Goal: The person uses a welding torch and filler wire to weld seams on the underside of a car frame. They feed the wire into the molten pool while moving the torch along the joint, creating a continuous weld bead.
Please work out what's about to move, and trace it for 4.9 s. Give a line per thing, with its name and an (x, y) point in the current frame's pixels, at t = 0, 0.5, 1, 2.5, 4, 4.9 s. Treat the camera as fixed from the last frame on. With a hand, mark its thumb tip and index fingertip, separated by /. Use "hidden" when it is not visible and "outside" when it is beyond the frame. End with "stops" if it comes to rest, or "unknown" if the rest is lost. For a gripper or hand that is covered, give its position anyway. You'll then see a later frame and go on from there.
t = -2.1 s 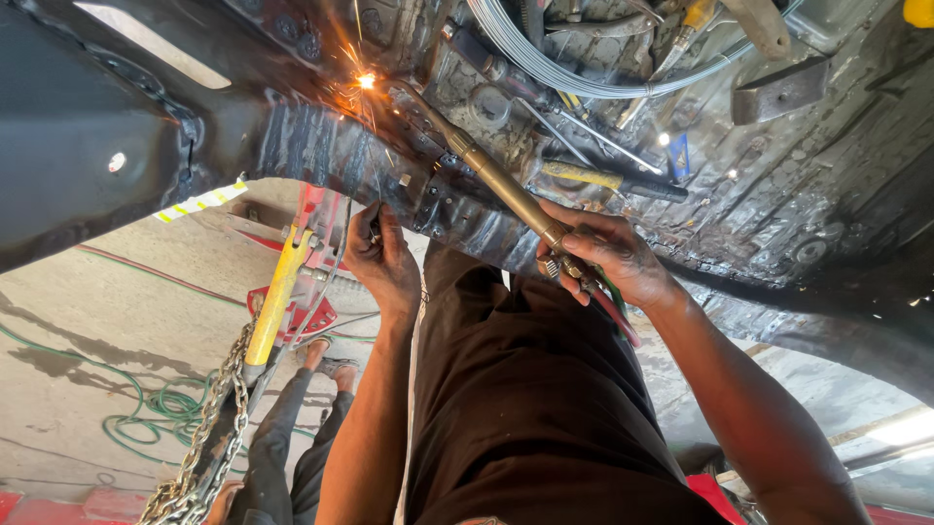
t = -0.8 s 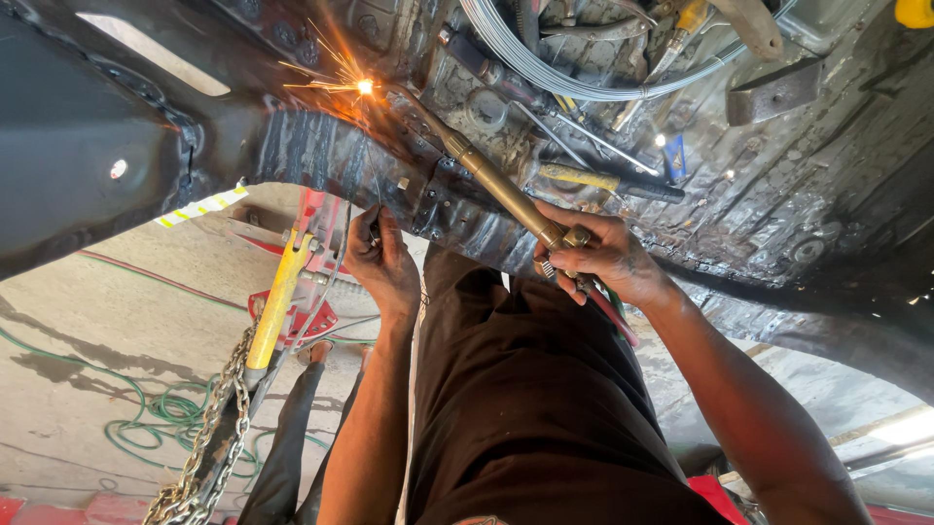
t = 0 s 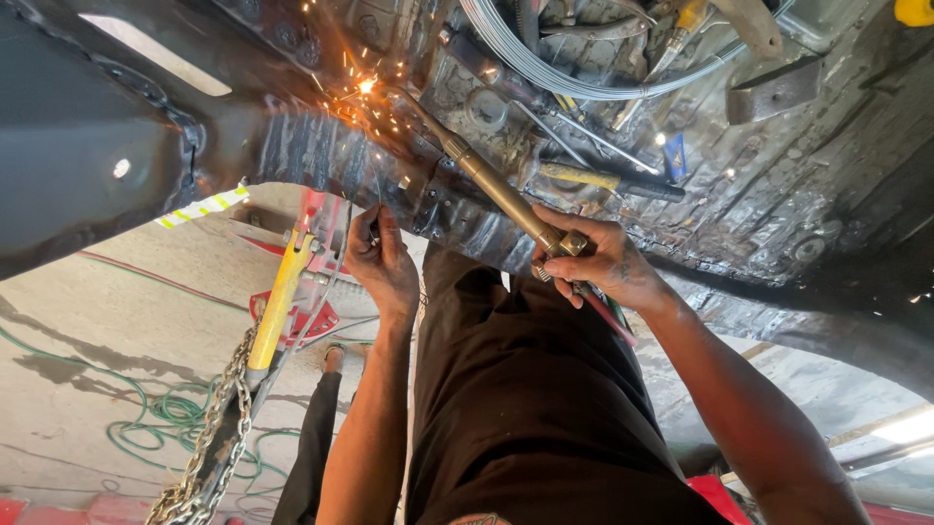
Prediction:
brass welding torch: (501, 190) (481, 213) (440, 232) (440, 227) (443, 223) (444, 221)
bent filler wire: (379, 198) (332, 183) (320, 157) (315, 163) stops
left hand: (384, 211)/(389, 211) (336, 204)/(339, 203) (313, 176)/(313, 177) stops
right hand: (551, 269)/(535, 209) (512, 306)/(509, 245) (449, 315)/(460, 258) (457, 314)/(463, 254) (466, 309)/(467, 254) (469, 305)/(468, 251)

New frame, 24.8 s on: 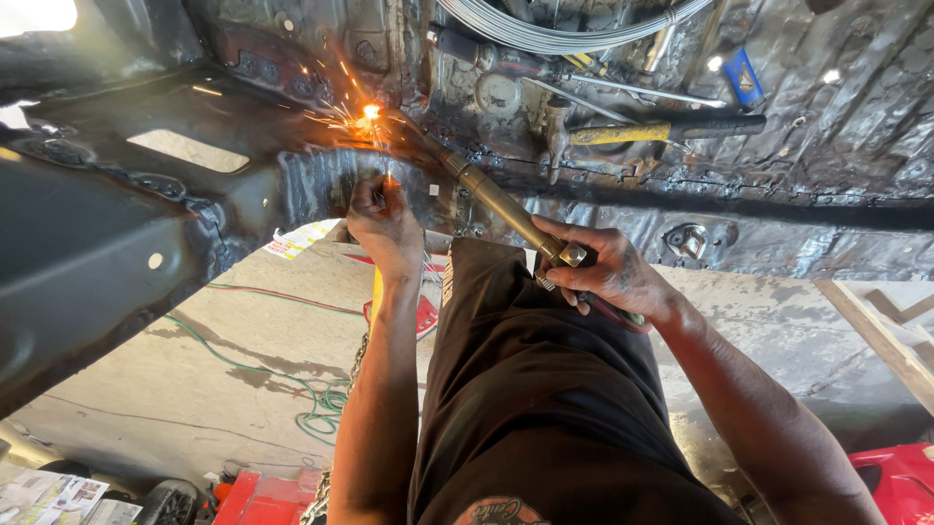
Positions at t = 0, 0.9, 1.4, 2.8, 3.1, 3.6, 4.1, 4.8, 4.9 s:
brass welding torch: (493, 197) (495, 195) (533, 293) (406, 314) (408, 310) (423, 274) (437, 289) (678, 273) (685, 265)
bent filler wire: (384, 175) (379, 210) (472, 280) (418, 358) (421, 353) (435, 314) (455, 323) (498, 305) (480, 287)
yellow-handled hammer: (648, 133) (648, 133) (648, 133) (430, 140) (446, 138) (647, 180) (655, 183) stops
left hand: (386, 175)/(390, 178) (385, 209)/(393, 211) (489, 320)/(505, 307) (366, 308)/(406, 298) (369, 307)/(405, 298) (382, 269)/(421, 259) (414, 270)/(465, 274) (509, 314)/(514, 285) (492, 304)/(492, 274)
right hand: (551, 277)/(535, 220) (551, 276)/(537, 217) (641, 383)/(605, 318) (435, 133)/(428, 93) (457, 129)/(455, 92) (610, 173)/(615, 131) (502, 373)/(479, 286) (694, 381)/(705, 288) (702, 379)/(714, 287)

